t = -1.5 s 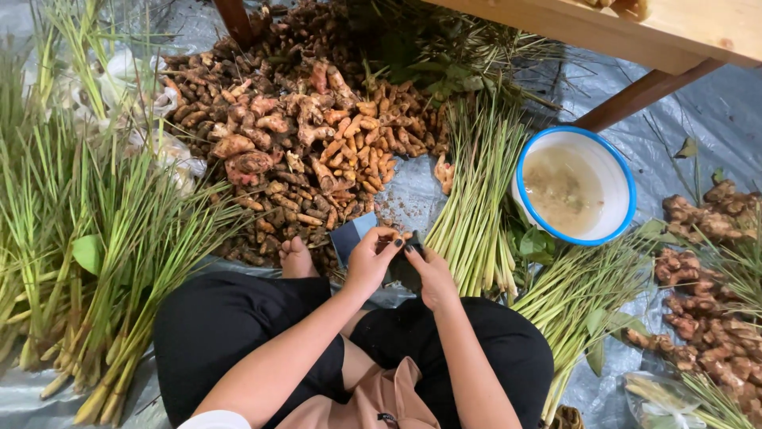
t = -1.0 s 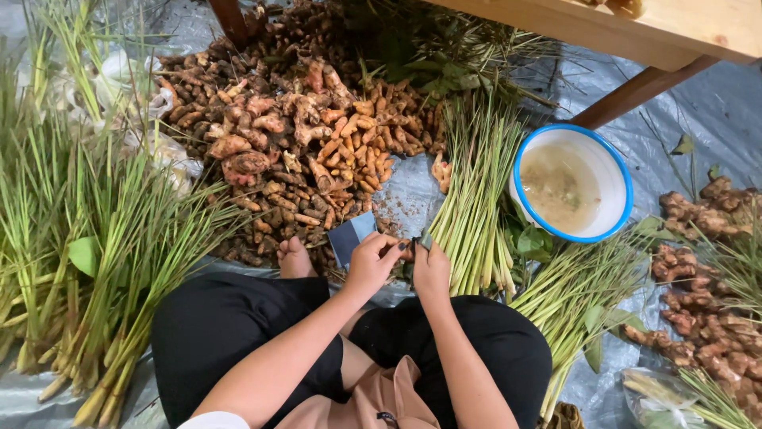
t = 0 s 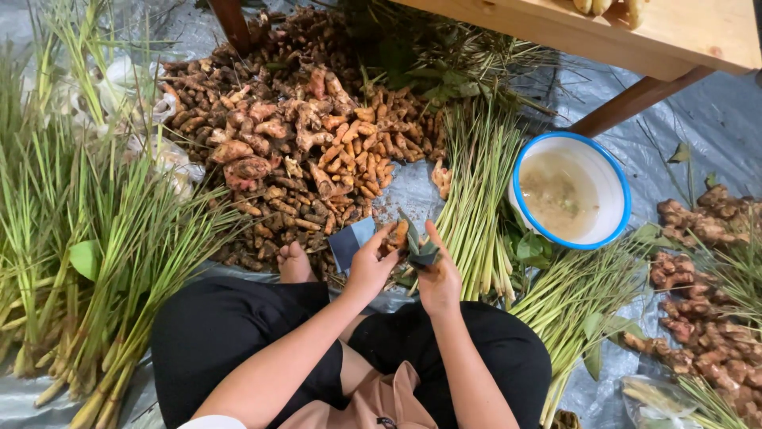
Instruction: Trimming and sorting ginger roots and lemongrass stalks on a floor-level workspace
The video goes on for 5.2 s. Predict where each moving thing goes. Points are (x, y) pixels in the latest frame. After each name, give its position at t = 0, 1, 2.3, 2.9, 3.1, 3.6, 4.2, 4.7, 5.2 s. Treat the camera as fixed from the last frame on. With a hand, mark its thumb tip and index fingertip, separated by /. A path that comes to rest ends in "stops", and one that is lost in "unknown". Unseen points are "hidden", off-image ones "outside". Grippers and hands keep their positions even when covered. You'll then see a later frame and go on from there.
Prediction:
dark green cloth: (419, 247) (407, 257) (404, 263) (409, 271) (418, 267) (414, 275) (449, 271) (407, 265) (401, 270)
knobby orange turmeric root: (396, 236) (407, 239) (402, 239) (399, 264) (407, 260) (410, 249) (393, 236) (392, 239) (398, 242)
left hand: (400, 251)/(393, 225) (398, 257)/(406, 235) (395, 259)/(403, 230) (407, 274)/(414, 244) (412, 276)/(416, 248) (404, 268)/(409, 243) (385, 230)/(398, 229) (388, 232)/(407, 228) (394, 243)/(394, 249)
right hand: (426, 258)/(430, 225) (404, 253)/(413, 235) (405, 250)/(410, 234) (415, 248)/(416, 255) (426, 240)/(418, 250) (426, 250)/(418, 259) (469, 245)/(460, 256) (412, 250)/(415, 240) (393, 258)/(401, 231)

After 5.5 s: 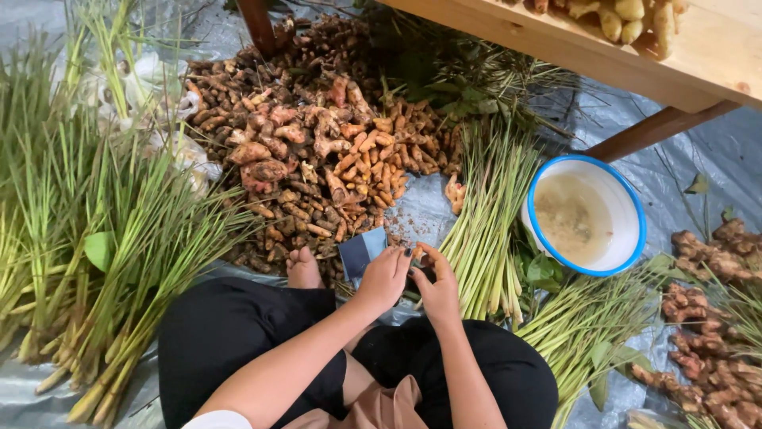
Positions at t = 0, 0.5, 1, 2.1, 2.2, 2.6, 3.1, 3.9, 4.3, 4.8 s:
dark green cloth: (419, 275) (416, 276) (404, 288) (437, 245) (429, 247) (407, 262) (417, 281) (415, 285) (418, 283) (427, 280)
knobby orange turmeric root: (416, 254) (408, 258) (402, 260) (407, 256) (409, 256) (410, 265) (413, 279) stops
left hand: (410, 251)/(409, 261) (404, 249)/(408, 262) (406, 256)/(399, 283) (405, 246)/(406, 265) (403, 253)/(406, 266) (401, 245)/(395, 276) (415, 263)/(392, 292) (421, 267)/(393, 287) (421, 263)/(401, 284) (418, 255)/(431, 280)
right hand: (409, 268)/(421, 243) (411, 273)/(416, 255) (416, 269)/(413, 264) (442, 262)/(447, 250) (445, 256)/(441, 255) (405, 276)/(413, 255) (422, 264)/(417, 275) (417, 276)/(416, 281) (426, 269)/(427, 282) (445, 259)/(436, 266)

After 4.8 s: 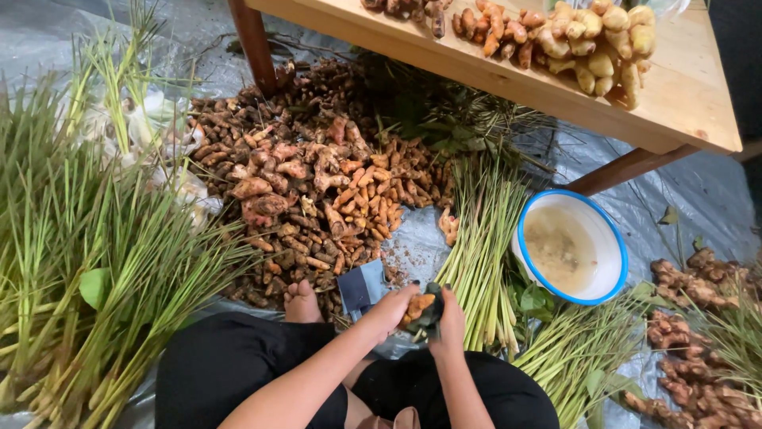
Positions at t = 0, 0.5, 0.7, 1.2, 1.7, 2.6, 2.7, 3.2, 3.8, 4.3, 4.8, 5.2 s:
dark green cloth: (429, 310) (435, 321) (431, 316) (482, 161) (481, 51) (431, 227) (424, 272) (418, 293) (460, 285) (462, 280) (456, 288) (454, 281)
knobby orange turmeric root: (416, 307) (418, 289) (422, 288) (478, 126) outside (497, 30) stops
long orange turmeric root: hidden hidden hidden hidden hidden hidden hidden hidden hidden (363, 170) (376, 173) (402, 213)
left hand: (420, 285)/(432, 309) (409, 273)/(400, 301) (411, 269)/(397, 302) (405, 264)/(402, 247) (394, 252)/(407, 248) (401, 263)/(414, 258) (407, 272)/(413, 276) (396, 276)/(404, 269) (367, 191)/(367, 180) (370, 179)/(369, 180) (362, 185)/(367, 177) (379, 216)/(378, 211)
right hand: (445, 288)/(437, 295) (439, 297)/(432, 278) (419, 291)/(419, 286) (489, 139)/(494, 133) (481, 4)/(489, 8) (433, 213)/(434, 202) (427, 252)/(421, 245) (423, 302)/(435, 298) (498, 297)/(490, 284) (492, 298)/(492, 283) (486, 300)/(488, 296) (483, 290)/(475, 271)

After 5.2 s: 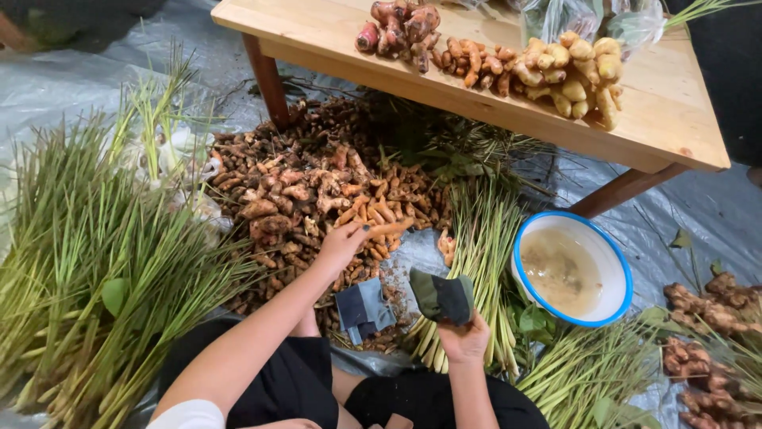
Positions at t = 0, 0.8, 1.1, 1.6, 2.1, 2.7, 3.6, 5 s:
dark green cloth: (442, 296) (403, 318) (399, 318) (407, 322) (374, 313) (367, 289) (372, 278) (350, 258)
long orange turmeric root: (388, 228) (373, 336) (365, 325) (376, 328) (328, 352) (329, 301) (333, 278) (335, 292)
left hand: (365, 230)/(367, 226) (387, 319)/(388, 334) (376, 319)/(375, 320) (389, 328)/(385, 346) (337, 350)/(350, 360) (347, 295)/(350, 299) (347, 271)/(355, 269) (344, 295)/(337, 286)
right hand: (471, 304)/(463, 286) (407, 325)/(406, 320) (399, 327)/(403, 314) (416, 327)/(410, 329) (376, 315)/(373, 315) (367, 294)/(377, 293) (371, 291)/(379, 288) (359, 264)/(357, 277)

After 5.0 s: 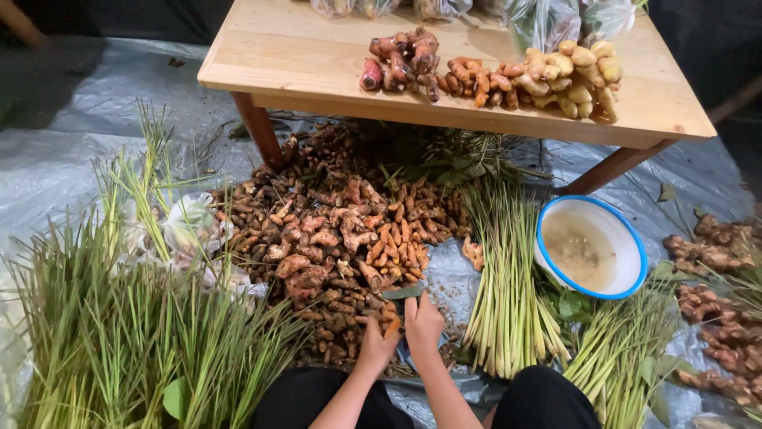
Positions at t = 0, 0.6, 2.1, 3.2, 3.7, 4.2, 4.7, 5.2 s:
dark green cloth: (402, 293) (415, 307) (454, 318) (467, 328) (458, 330) (458, 329) (460, 316) (467, 313)
long orange turmeric root: (391, 327) hidden (447, 307) (446, 304) (447, 302) (459, 312) (439, 315) (425, 311)
left hand: (400, 328)/(389, 319) (418, 330)/(424, 329) (453, 322)/(448, 326) (439, 309)/(437, 314) (444, 316)/(438, 314) (450, 322)/(453, 313) (425, 312)/(438, 308) (438, 314)/(434, 316)
right hand: (414, 297)/(414, 310) (422, 308)/(424, 289) (460, 318)/(452, 313) (456, 329)/(450, 310) (455, 318)/(450, 312) (456, 314)/(454, 313) (460, 324)/(459, 313) (479, 313)/(469, 305)

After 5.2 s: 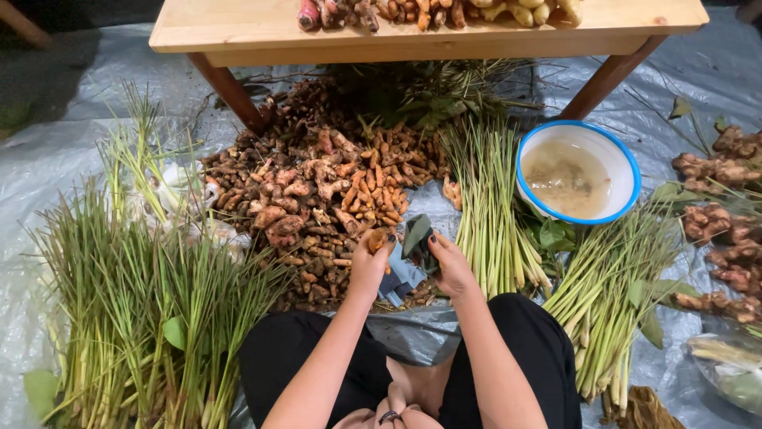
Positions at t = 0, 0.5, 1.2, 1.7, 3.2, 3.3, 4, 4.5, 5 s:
dark green cloth: (418, 240) (425, 251) (413, 255) (411, 257) (426, 244) (417, 249) (412, 262) stops
long orange turmeric root: (379, 241) (402, 249) (387, 246) (391, 253) (391, 243) (386, 246) (389, 250) (382, 247) (387, 253)
left hand: (392, 243)/(387, 246) (414, 254)/(412, 244) (400, 249)/(400, 234) (406, 255)/(401, 245) (400, 242)/(399, 231) (403, 245)/(403, 232) (400, 252)/(401, 239) (396, 247)/(395, 238) (407, 251)/(400, 243)
right hand: (428, 238)/(421, 233) (417, 236)/(410, 240) (401, 256)/(409, 243) (414, 246)/(408, 243) (423, 239)/(420, 230) (413, 245)/(414, 233) (405, 252)/(405, 244) (405, 252)/(404, 244) (414, 242)/(411, 248)

